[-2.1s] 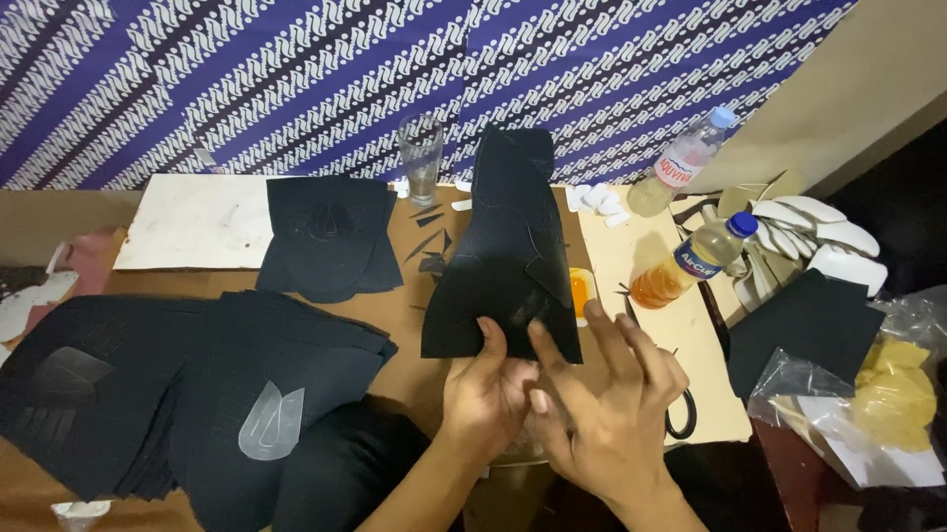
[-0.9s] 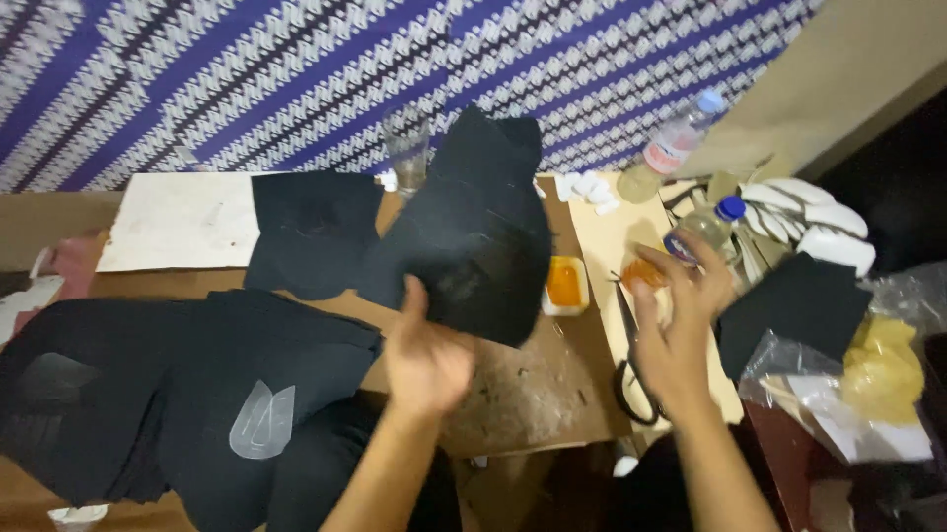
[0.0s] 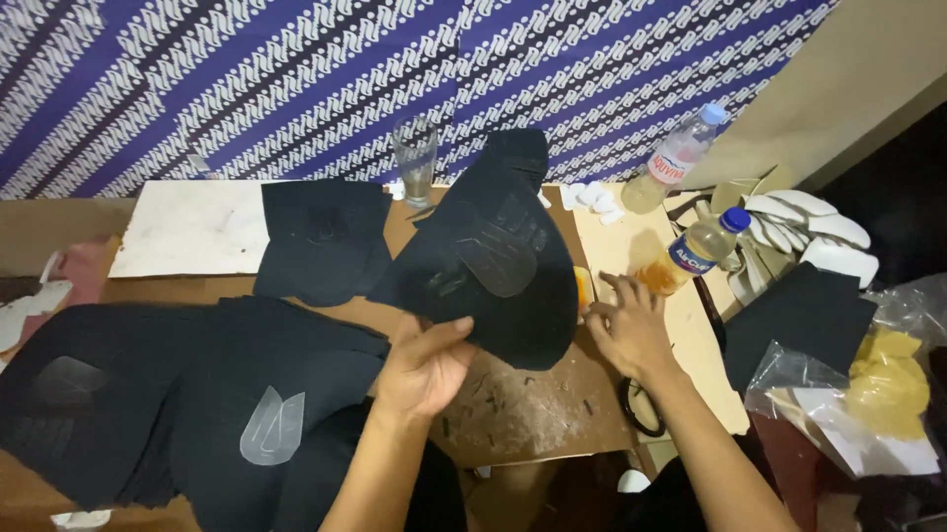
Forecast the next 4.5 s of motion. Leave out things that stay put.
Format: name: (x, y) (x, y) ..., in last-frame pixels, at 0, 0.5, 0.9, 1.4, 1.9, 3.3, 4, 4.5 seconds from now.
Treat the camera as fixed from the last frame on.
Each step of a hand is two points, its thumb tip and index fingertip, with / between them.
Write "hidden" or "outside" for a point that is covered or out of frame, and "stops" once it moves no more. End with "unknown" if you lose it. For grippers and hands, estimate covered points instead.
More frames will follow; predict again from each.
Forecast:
black fabric shoe panel with tulip patch: (485, 266) (497, 271) (524, 273) (540, 262) (541, 256) (548, 268) (542, 270) (545, 275)
left hand: (467, 324)/(460, 255) (444, 291)/(458, 267) (504, 311)/(528, 295) (520, 321)/(500, 367) (533, 337)/(510, 379) (532, 339)/(520, 380) (533, 349)/(548, 331) (527, 341)/(519, 369)
right hand: (589, 317)/(587, 319) (600, 300)/(614, 300) (549, 342)/(547, 307) (575, 338)/(569, 302) (583, 342)/(572, 305) (570, 352)/(574, 324) (563, 359)/(558, 328) (622, 396)/(661, 413)

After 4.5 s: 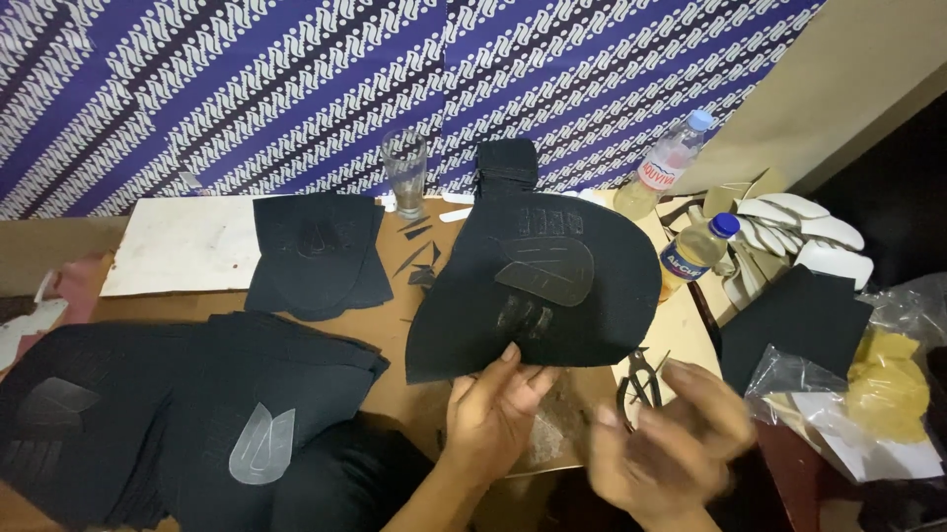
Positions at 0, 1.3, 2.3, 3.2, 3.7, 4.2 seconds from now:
black fabric shoe panel with tulip patch: (533, 284) (525, 277) (518, 280) (516, 279) (519, 273) (540, 301)
left hand: (517, 350)/(509, 379) (524, 341)/(520, 310) (520, 348)/(485, 400) (520, 353)/(482, 401) (500, 340)/(495, 299) (472, 361)/(470, 335)
right hand: (610, 405)/(647, 422) (616, 318)/(735, 269) (528, 375)/(524, 319) (527, 367)/(528, 326) (720, 390)/(815, 381) (627, 340)/(739, 262)

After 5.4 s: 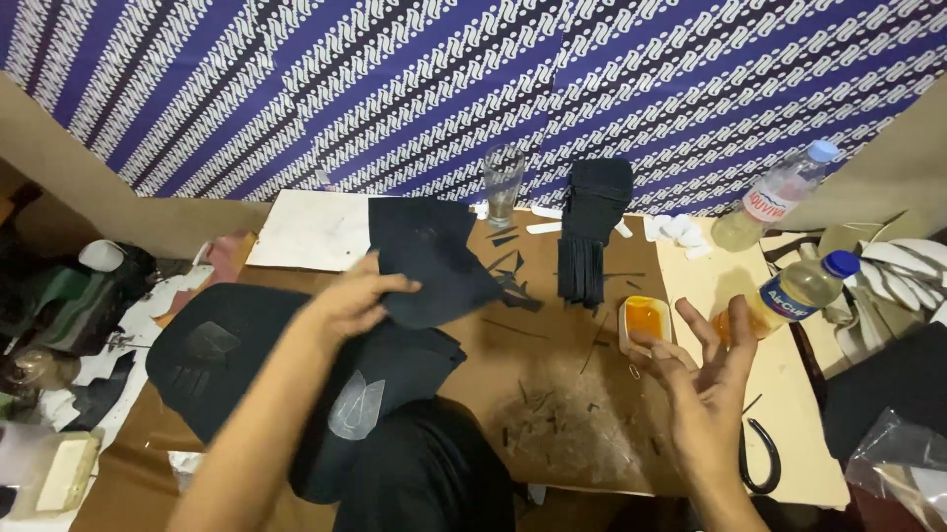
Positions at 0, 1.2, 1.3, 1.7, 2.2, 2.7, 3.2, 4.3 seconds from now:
black fabric shoe panel with tulip patch: (429, 269) (418, 243) (422, 243) (413, 237) stops
left hand: (420, 287)/(425, 265) (429, 177)/(441, 165) (419, 186)/(440, 165) (562, 320)/(572, 297) (657, 353)/(631, 289) (653, 354)/(635, 296) (646, 353)/(635, 293) (374, 386)/(307, 366)
right hand: (663, 350)/(738, 295) (635, 339)/(692, 285) (638, 339)/(697, 286) (696, 333)/(691, 302) (670, 352)/(668, 312) (679, 363)/(668, 330) (657, 346)/(658, 329) (649, 346)/(654, 331)

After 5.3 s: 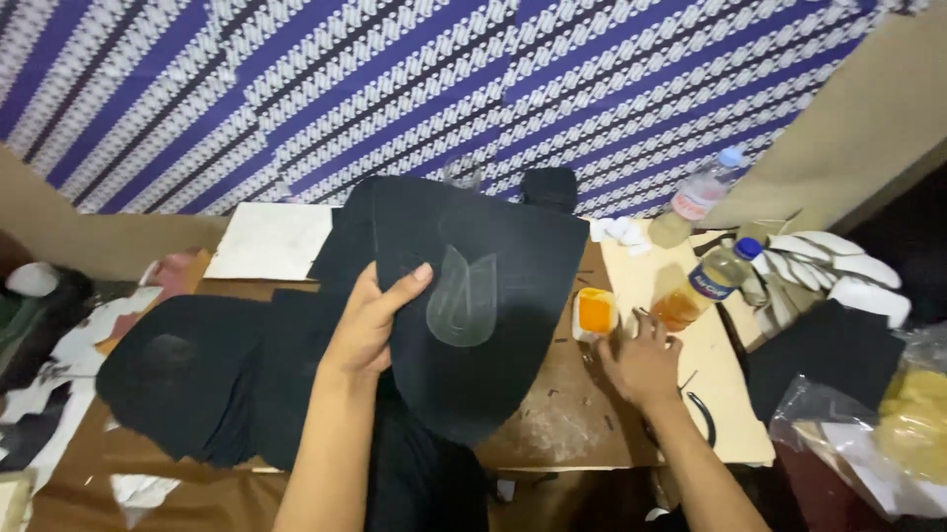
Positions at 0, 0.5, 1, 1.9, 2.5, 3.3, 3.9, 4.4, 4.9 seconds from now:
black fabric shoe panel with tulip patch: (466, 299) (562, 287) (594, 307) (539, 261) (537, 268) (531, 267) (529, 266) (529, 262) (522, 271)
left hand: (434, 266)/(430, 251) (510, 224)/(495, 256) (528, 309)/(557, 309) (512, 320)/(524, 293) (521, 335)/(532, 305) (514, 327)/(568, 320) (511, 328)/(555, 314) (507, 323)/(584, 319) (499, 331)/(563, 316)
right hand: (604, 342)/(615, 335) (665, 311)/(730, 270) (658, 296)/(763, 250) (562, 348)/(562, 308) (565, 352)/(565, 312) (558, 360)/(556, 323) (554, 370)/(549, 336) (580, 385)/(589, 331) (538, 387)/(537, 324)

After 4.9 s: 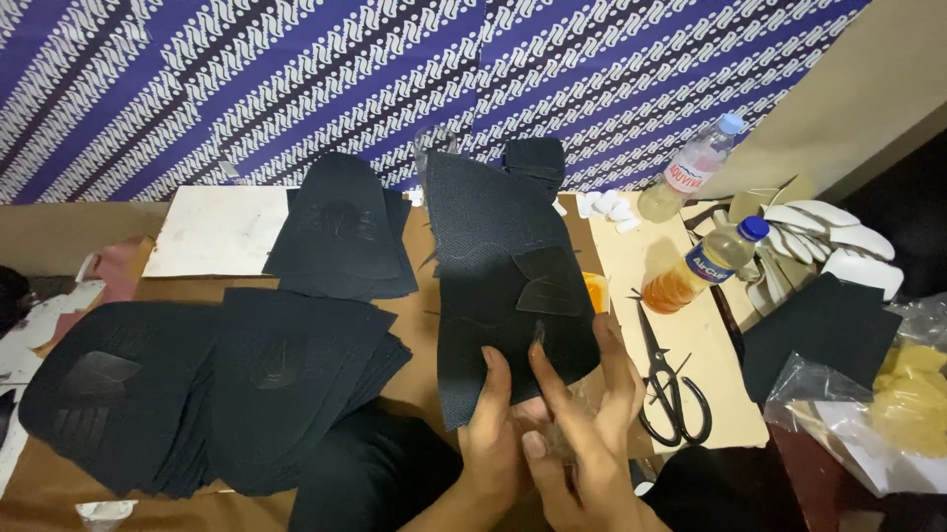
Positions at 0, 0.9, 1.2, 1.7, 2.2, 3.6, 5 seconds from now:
left hand: (486, 352)/(559, 326) (485, 351)/(503, 307) (490, 358)/(614, 378) (482, 349)/(611, 349) (479, 347)/(607, 350) (464, 355)/(500, 307) (460, 353)/(532, 315)
right hand: (536, 427)/(533, 351) (607, 432)/(610, 359) (575, 419)/(570, 340) (564, 427)/(556, 351) (563, 426)/(555, 355) (575, 408)/(570, 349) (572, 421)/(562, 367)

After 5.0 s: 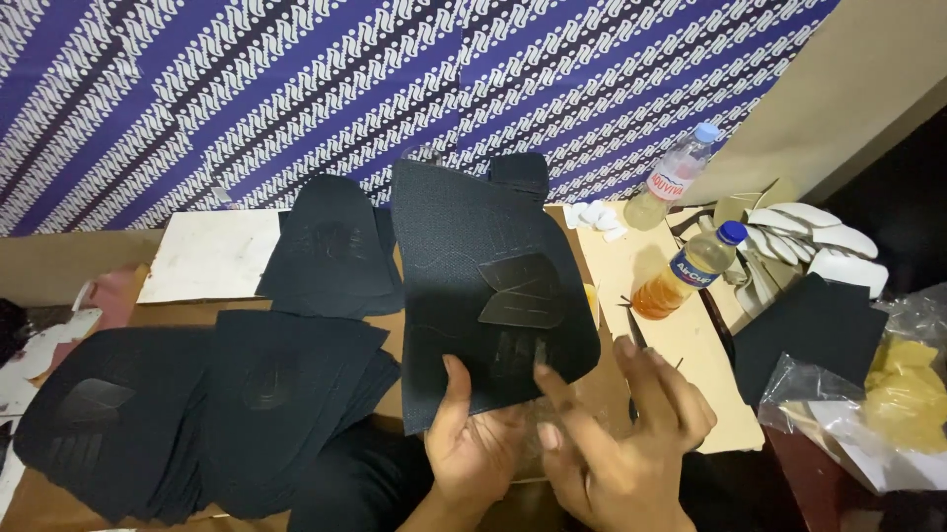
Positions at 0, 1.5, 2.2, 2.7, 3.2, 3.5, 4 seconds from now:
black fabric shoe panel with tulip patch: (493, 293) (488, 292) (485, 291) (476, 286) (521, 386) (519, 399) (452, 277)
left hand: (444, 362)/(514, 322) (430, 363)/(490, 312) (428, 364)/(480, 310) (422, 356)/(449, 303) (451, 342)/(466, 316) (401, 292)/(460, 279) (481, 291)/(492, 295)
right hand: (551, 422)/(542, 370) (555, 421)/(557, 348) (562, 423)/(551, 358) (618, 458)/(613, 396) (631, 372)/(669, 265) (621, 347)/(699, 266) (589, 296)/(633, 244)

